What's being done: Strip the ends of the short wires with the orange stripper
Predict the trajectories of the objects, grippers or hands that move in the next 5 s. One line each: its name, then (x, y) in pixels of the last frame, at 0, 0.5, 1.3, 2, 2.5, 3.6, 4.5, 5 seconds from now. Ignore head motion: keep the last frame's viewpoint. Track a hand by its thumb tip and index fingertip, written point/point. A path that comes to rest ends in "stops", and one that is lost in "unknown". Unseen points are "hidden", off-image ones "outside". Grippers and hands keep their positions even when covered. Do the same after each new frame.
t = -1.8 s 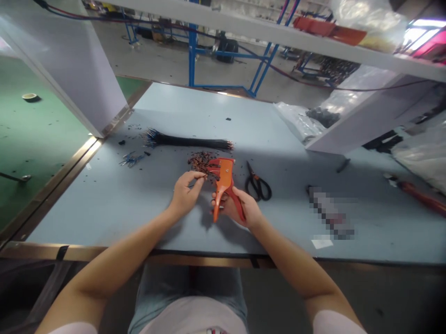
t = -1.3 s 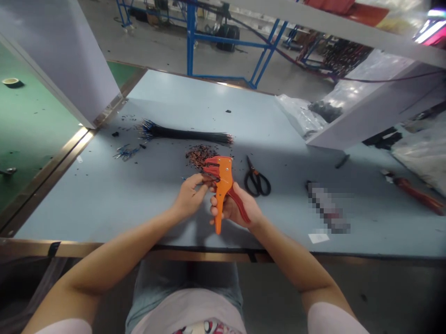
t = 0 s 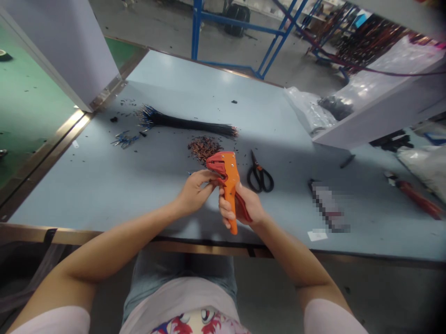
orange and red wire stripper: (231, 180) (231, 174) (240, 165) (232, 175) (232, 175) (234, 180) (228, 183) (230, 185)
short black wire: (206, 184) (203, 177) (179, 155) (180, 156) (182, 159) (174, 151) (193, 167) (195, 170)
left hand: (217, 181)/(224, 181) (213, 179)/(216, 177) (186, 155)/(191, 153) (198, 157)/(195, 155) (198, 160)/(196, 159) (182, 153)/(182, 154) (203, 168)/(205, 167) (207, 172)/(208, 172)
right hand: (233, 179)/(222, 192) (234, 172)/(226, 184) (248, 163)/(230, 169) (229, 191)/(220, 182) (229, 193)/(221, 182) (225, 187)/(221, 185) (221, 189)/(216, 191) (221, 191)/(219, 195)

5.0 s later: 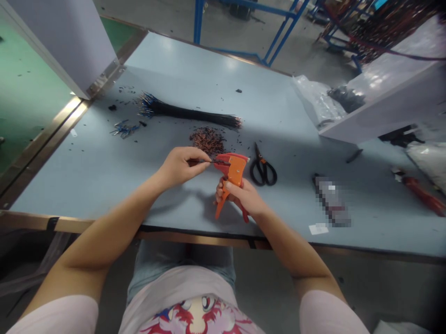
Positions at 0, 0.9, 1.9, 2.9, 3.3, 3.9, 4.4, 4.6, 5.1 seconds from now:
orange and red wire stripper: (233, 177) (235, 180) (235, 180) (237, 181) (240, 170) (224, 173) (235, 168) (235, 169) (232, 172)
short black wire: (197, 161) (197, 166) (198, 168) (200, 169) (190, 153) (185, 150) (188, 158) (189, 161) (195, 163)
left hand: (209, 163)/(210, 164) (210, 167)/(211, 169) (208, 167)/(212, 169) (210, 167)/(214, 170) (202, 154)/(202, 157) (197, 148)/(198, 151) (201, 153)/(201, 153) (201, 156)/(202, 155) (206, 161)/(207, 160)
right hand: (224, 183)/(221, 187) (222, 192)/(225, 199) (220, 192)/(225, 200) (219, 197)/(227, 201) (238, 184)/(230, 173) (222, 190)/(220, 174) (232, 186)/(227, 171) (233, 186)/(223, 171) (228, 187)/(220, 177)

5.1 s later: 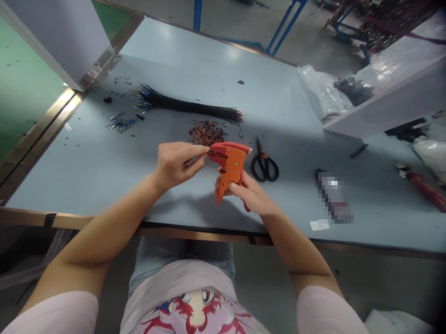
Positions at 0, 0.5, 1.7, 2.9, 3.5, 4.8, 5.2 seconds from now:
right hand: (228, 184)/(220, 173) (228, 182)/(222, 182) (221, 199)/(228, 198) (226, 195)/(223, 182) (224, 196)/(221, 186) (222, 189)/(223, 198) (222, 190)/(225, 200)

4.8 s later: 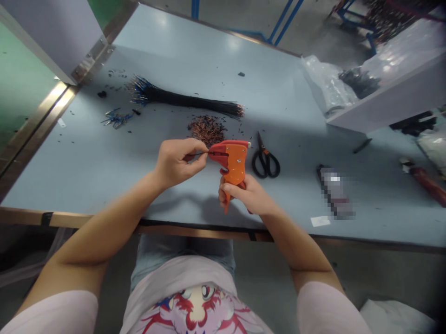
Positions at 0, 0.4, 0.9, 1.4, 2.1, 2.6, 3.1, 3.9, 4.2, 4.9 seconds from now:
orange and red wire stripper: (235, 167) (235, 167) (236, 167) (236, 167) (239, 165) (247, 158) (268, 160) (278, 147) (253, 153) (245, 159)
short black wire: (193, 156) (193, 156) (193, 157) (194, 157) (195, 158) (186, 150) (204, 173) (185, 149) (193, 152) (193, 153)
left hand: (204, 154)/(206, 155) (204, 154)/(206, 156) (205, 154)/(205, 158) (204, 155)/(205, 161) (205, 155)/(207, 160) (201, 147)/(201, 148) (219, 179)/(218, 181) (201, 147)/(202, 149) (208, 153)/(207, 155) (207, 154)/(205, 155)
right hand: (222, 187)/(223, 195) (222, 187)/(225, 197) (222, 188)/(228, 199) (222, 187)/(229, 198) (218, 191)/(231, 195) (245, 182)/(229, 174) (234, 179)/(239, 173) (248, 161)/(253, 155) (231, 173)/(233, 162) (227, 186)/(227, 175)

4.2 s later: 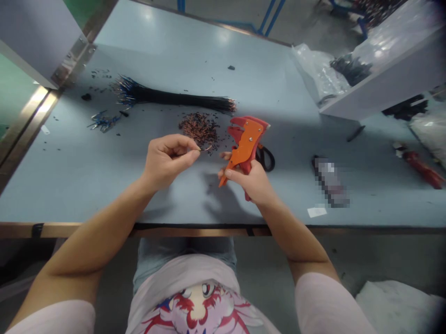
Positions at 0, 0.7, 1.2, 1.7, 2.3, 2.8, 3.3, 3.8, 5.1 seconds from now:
orange and red wire stripper: (245, 148) (237, 156) (230, 165) (229, 166) (229, 167) (230, 165) (230, 166) (231, 165) (258, 149)
short black wire: (183, 152) (183, 153) (183, 153) (184, 155) (185, 156) (185, 156) (185, 155) (185, 155) (196, 170)
left hand: (197, 152)/(197, 154) (197, 154)/(195, 155) (198, 152)/(195, 153) (197, 158)/(196, 156) (196, 158)/(195, 157) (197, 158)/(196, 158) (197, 154)/(197, 157) (197, 156)/(199, 158) (211, 175)/(207, 177)
right hand: (223, 171)/(226, 159) (220, 184)/(220, 173) (221, 199)/(215, 187) (218, 196)/(214, 185) (219, 191)/(221, 197) (219, 193)/(220, 192) (220, 192)/(221, 193) (220, 188)/(224, 196) (224, 174)/(230, 164)

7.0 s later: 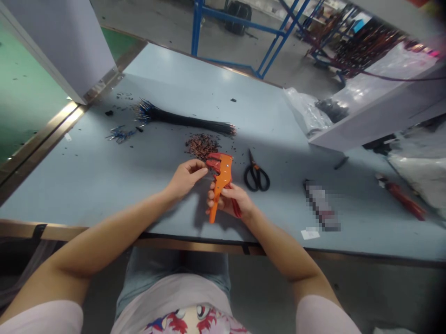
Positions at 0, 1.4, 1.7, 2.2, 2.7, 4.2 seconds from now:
short black wire: (197, 170) (203, 179) (203, 179) (197, 172) (190, 175) hidden
left hand: (210, 170)/(206, 171) (214, 181)/(216, 181) (215, 181)/(216, 181) (207, 171)/(207, 172) (196, 179)/(198, 181) (192, 165)/(187, 167)
right hand: (222, 191)/(213, 186) (225, 189)/(218, 196) (223, 189)/(219, 197) (232, 168)/(221, 181) (223, 173)/(214, 182) (224, 171)/(217, 176)

